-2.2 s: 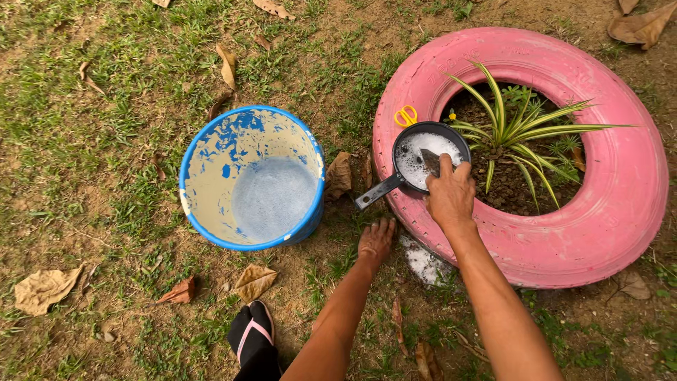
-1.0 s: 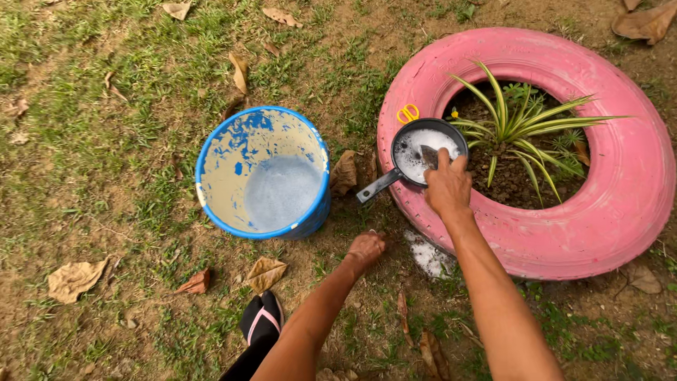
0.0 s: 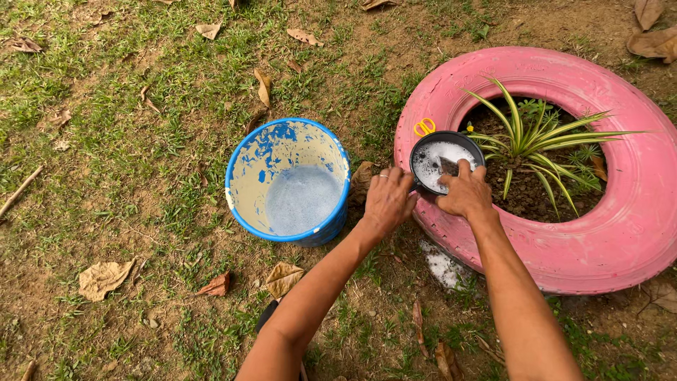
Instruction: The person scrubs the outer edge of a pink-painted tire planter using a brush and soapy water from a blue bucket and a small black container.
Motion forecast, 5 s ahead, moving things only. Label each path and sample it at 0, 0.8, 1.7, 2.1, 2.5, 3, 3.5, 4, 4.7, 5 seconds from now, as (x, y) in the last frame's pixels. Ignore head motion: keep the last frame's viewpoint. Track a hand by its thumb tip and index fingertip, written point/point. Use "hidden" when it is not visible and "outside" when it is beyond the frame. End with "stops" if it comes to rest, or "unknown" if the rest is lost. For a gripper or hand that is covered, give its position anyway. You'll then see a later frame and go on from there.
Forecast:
black plastic dipper with handle: (445, 165) (449, 160) (435, 137) (432, 140) (434, 146) (457, 174) (457, 172) (450, 161) stops
scrub brush with pink and white bristles: (452, 169) (499, 165) (496, 209) (516, 223) (479, 209) (524, 170) (464, 178) (483, 212) (500, 231) (527, 239)
left hand: (416, 200)/(410, 182) (424, 189)/(412, 181) (426, 167)/(407, 164) (424, 168)/(406, 166) (429, 180)/(408, 177) (447, 207)/(424, 199) (445, 205)/(422, 200) (435, 187)/(414, 179) stops
right hand: (444, 204)/(440, 183) (500, 178)/(525, 172) (485, 235)/(500, 211) (503, 238)/(520, 217) (469, 232)/(485, 209) (518, 198)/(537, 170) (450, 191)/(452, 171) (474, 224)/(495, 209) (477, 251)/(500, 224) (505, 264)/(533, 238)

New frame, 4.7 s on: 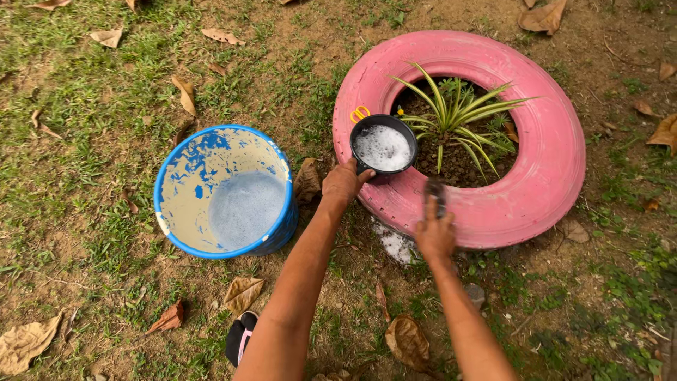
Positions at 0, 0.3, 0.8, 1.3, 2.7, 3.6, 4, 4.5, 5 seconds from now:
scrub brush with pink and white bristles: (435, 201) (458, 204) (399, 220) (391, 229) (388, 220) (386, 227) (387, 221) (393, 215) (408, 204)
right hand: (419, 223)/(434, 195) (444, 229)/(462, 202) (409, 250)/(399, 227) (412, 248)/(384, 235) (399, 251)/(386, 224) (392, 257)/(383, 229) (394, 251)/(386, 223) (402, 246)/(393, 218) (415, 236)/(407, 207)

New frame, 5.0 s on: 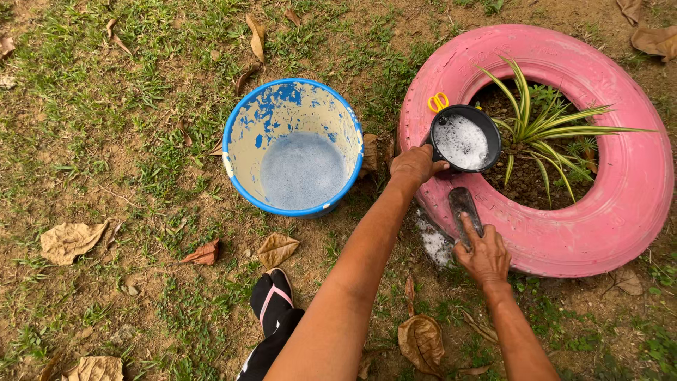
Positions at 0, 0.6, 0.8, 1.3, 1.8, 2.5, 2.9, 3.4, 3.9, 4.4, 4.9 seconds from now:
black plastic dipper with handle: (464, 140) (462, 142) (462, 139) (462, 141) (462, 141) (458, 141) (461, 137) (454, 128) stops
scrub brush with pink and white bristles: (464, 213) (448, 228) (438, 237) (448, 241) (452, 238) (483, 147) (458, 144) (436, 216) (487, 196) (440, 215) (421, 213)
left hand: (448, 167)/(426, 157) (446, 166)/(424, 157) (447, 167)/(424, 157) (445, 166)/(423, 157) (445, 166)/(423, 157) (442, 173)/(419, 162) (440, 164)/(420, 155) (435, 154)/(415, 143) (439, 155)/(416, 145) (443, 155)/(417, 150) (443, 151)/(419, 145)
right hand: (462, 247)/(464, 216) (447, 261)/(447, 231) (443, 269)/(437, 241) (449, 271)/(447, 241) (451, 269)/(453, 240) (482, 171)/(491, 144) (462, 153)/(470, 140) (441, 247)/(453, 214) (474, 222)/(495, 199) (442, 244)/(446, 217) (426, 227)/(425, 208)

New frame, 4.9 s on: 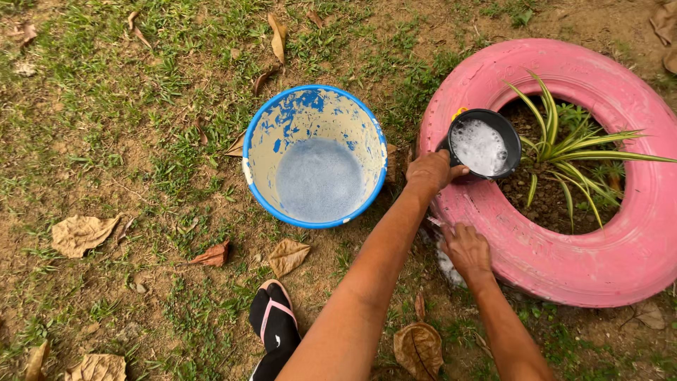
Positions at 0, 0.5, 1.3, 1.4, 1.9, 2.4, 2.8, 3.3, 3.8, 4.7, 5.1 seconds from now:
scrub brush with pink and white bristles: (439, 228) (458, 247) (462, 251) (458, 248) (451, 243) (441, 233) (471, 263) (446, 238) (446, 239) (433, 220) (449, 244)
right hand: (442, 242)/(443, 223) (464, 268)/(479, 248) (476, 277)/(461, 256) (471, 272)/(452, 250) (462, 273)/(446, 247) (444, 260)/(433, 234) (485, 292)/(463, 266) (465, 271)/(440, 243) (458, 267)/(440, 242) (430, 242)/(425, 215) (454, 273)/(444, 246)

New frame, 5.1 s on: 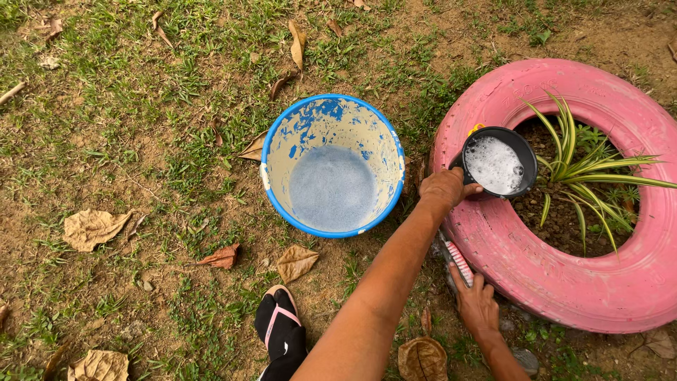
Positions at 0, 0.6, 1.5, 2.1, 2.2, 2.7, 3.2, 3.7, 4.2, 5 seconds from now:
scrub brush with pink and white bristles: (457, 262) (457, 264) (470, 277) (493, 176) (493, 175) (522, 175) (471, 257) (481, 272) (458, 268) (487, 298)
right hand: (462, 292)/(452, 264) (467, 294)/(453, 266) (488, 300)/(475, 275) (493, 183)/(498, 167) (486, 187)/(493, 162) (512, 208)/(537, 176) (478, 289)/(482, 250) (485, 300)/(472, 272) (469, 286)/(449, 263) (515, 323)/(477, 298)

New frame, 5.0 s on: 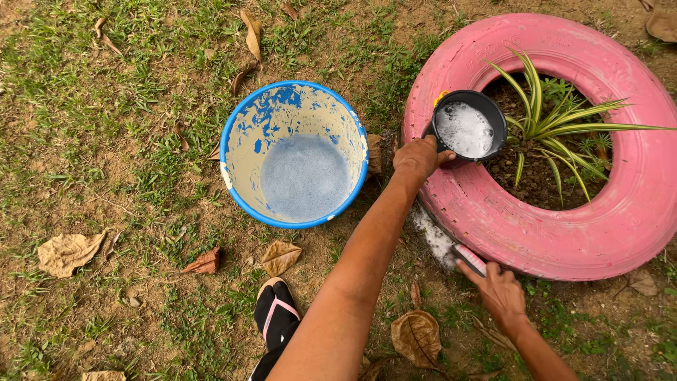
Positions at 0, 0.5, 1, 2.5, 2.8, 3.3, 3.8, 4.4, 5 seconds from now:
black plastic dipper with handle: (469, 127) (469, 126) (468, 123) (466, 126) (466, 127) (464, 127) (459, 126) (493, 180) (521, 199)
scrub brush with pink and white bristles: (470, 260) (444, 234) (458, 248) (486, 226) (470, 204) (522, 182) (461, 139) (480, 186) (511, 208)
left hand: (455, 156)/(429, 149) (454, 155)/(426, 148) (455, 152)/(428, 145) (453, 154)/(424, 147) (452, 155)/(424, 147) (450, 156)/(422, 148) (446, 157)/(422, 150) (467, 203)/(448, 187) (496, 225)/(471, 212)
right hand: (497, 280)/(461, 262) (469, 255)/(435, 237) (487, 268)/(447, 252) (494, 251)/(481, 228) (463, 231)/(470, 195) (508, 185)/(537, 157) (481, 133)/(497, 122) (514, 193)/(527, 179) (537, 214)/(551, 200)

